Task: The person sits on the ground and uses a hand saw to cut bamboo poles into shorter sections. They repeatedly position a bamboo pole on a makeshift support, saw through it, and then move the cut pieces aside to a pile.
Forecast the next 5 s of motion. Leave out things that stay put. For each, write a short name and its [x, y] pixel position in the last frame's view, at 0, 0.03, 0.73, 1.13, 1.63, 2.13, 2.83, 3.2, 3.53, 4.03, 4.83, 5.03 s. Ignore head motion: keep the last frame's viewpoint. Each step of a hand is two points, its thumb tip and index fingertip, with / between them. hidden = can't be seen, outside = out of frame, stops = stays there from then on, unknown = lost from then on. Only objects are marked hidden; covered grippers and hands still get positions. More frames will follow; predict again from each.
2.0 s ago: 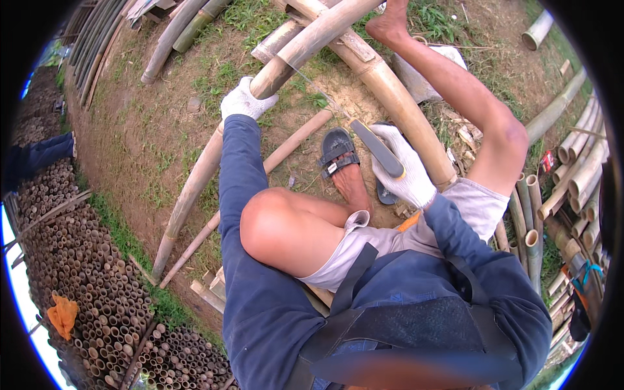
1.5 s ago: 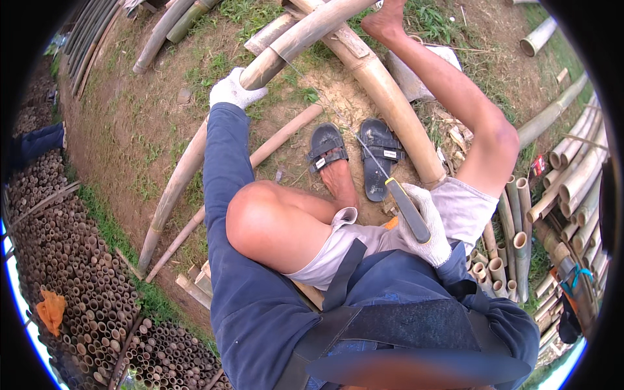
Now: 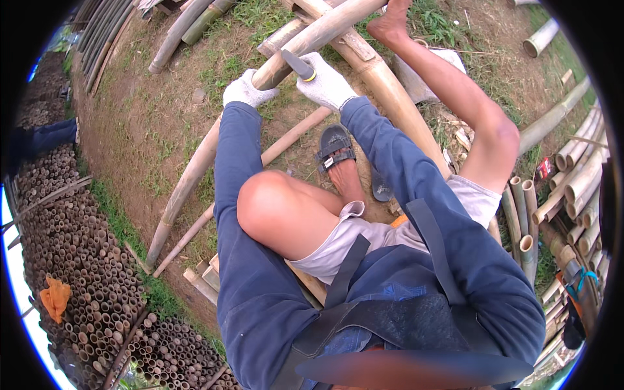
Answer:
hand saw with yellow and black handle: [291, 58] [292, 58] [306, 70] [310, 72] [352, 115] [347, 110] [372, 135] [299, 60] [321, 93] [304, 97] [280, 85] [280, 85]
thick cut bamboo section: [193, 171] [193, 170] [196, 165] [199, 157] [178, 195] [191, 176] [188, 174] [183, 182] [177, 203] [207, 215] [265, 167] [251, 181]
pale tan bamboo pole: [341, 18] [343, 15] [347, 13] [346, 8] [364, 1] [359, 6] [366, 2] [369, 2] [374, 21] stops
left hand: [277, 90]/[258, 74] [277, 90]/[259, 73] [277, 89]/[257, 71] [278, 90]/[259, 74] [285, 88]/[265, 66] [294, 74]/[273, 54] [293, 76]/[272, 53] [291, 75]/[270, 52] [292, 85]/[286, 58] [339, 149]/[339, 115] [208, 189]/[216, 175] [212, 203]/[213, 189]
right hand: [307, 88]/[310, 69] [303, 83]/[305, 65] [322, 104]/[322, 81] [331, 107]/[330, 84] [393, 178]/[391, 150] [380, 168]/[379, 140] [403, 196]/[401, 168] [315, 93]/[314, 73] [361, 143]/[352, 121] [318, 121]/[317, 100] [472, 50]/[456, 43] [482, 22]/[465, 18]

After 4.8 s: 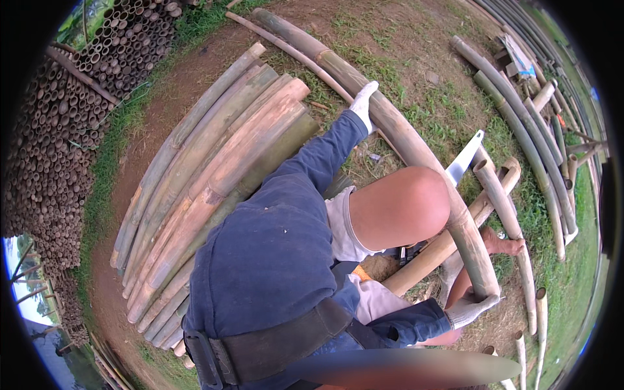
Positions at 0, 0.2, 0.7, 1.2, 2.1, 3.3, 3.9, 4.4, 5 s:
thick cut bamboo section: [408, 144] [408, 135] [260, 126] [197, 162] [188, 139] hidden hidden hidden hidden
pale tan bamboo pole: [515, 234] [515, 234] [515, 234] [515, 234] [515, 234] [529, 277] [501, 288] [510, 362] outside
left hand: [374, 83]/[378, 90] [383, 93]/[387, 94] [197, 137]/[211, 124] [147, 201]/[151, 194] [185, 134]/[175, 135] [470, 176]/[487, 165] [386, 181]/[409, 158] [454, 207]/[485, 193] outside
right hand: [499, 296]/[495, 287] [515, 302]/[510, 293] [492, 115]/[489, 118] [308, 42]/[307, 38] [399, 128]/[403, 120] [419, 282]/[419, 273] [467, 225]/[458, 210] [509, 310]/[510, 300] outside

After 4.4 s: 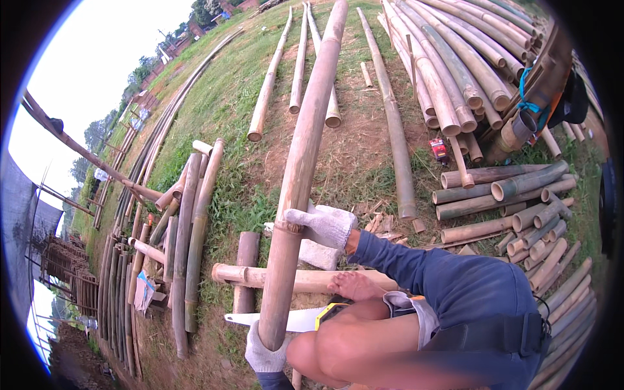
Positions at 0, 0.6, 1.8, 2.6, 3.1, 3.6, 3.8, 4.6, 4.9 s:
pale tan bamboo pole: [304, 156] [410, 87] [404, 128] [443, 101] [445, 89] [428, 80] [428, 74] stops
left hand: [289, 336]/[256, 322] [432, 160]/[402, 140] [411, 251]/[396, 223] [459, 227]/[442, 202] [450, 229]/[440, 206] [424, 237]/[418, 212] [418, 249]/[414, 223] [392, 248]/[383, 221] [375, 252]/[365, 229]
right hand: [288, 212]/[285, 202] [432, 124]/[405, 130] [406, 146]/[390, 157] [461, 169]/[447, 171] [469, 152]/[468, 150] [446, 137]/[456, 118] [438, 157]/[444, 139] [403, 198]/[417, 194] [403, 196]/[402, 202]

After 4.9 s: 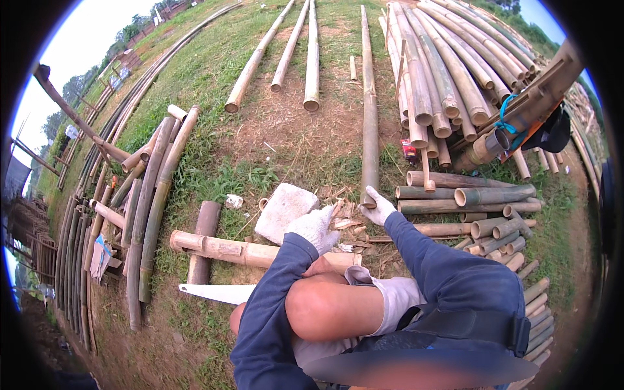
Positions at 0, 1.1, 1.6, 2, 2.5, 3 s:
long greenish bamboo pole: [370, 97] [285, 136] [278, 170] [285, 177] [261, 253] [221, 291]
left hand: [336, 233]/[328, 210] [242, 297]/[221, 276] [241, 363]/[221, 357] [285, 370]/[267, 362] [281, 386]/[268, 375] [243, 334]/[213, 314]
right hand: [367, 186]/[365, 192] [313, 239]/[314, 236] [277, 191]/[273, 192] [274, 195]/[285, 194] [279, 180]/[277, 192] [239, 302]/[238, 302]

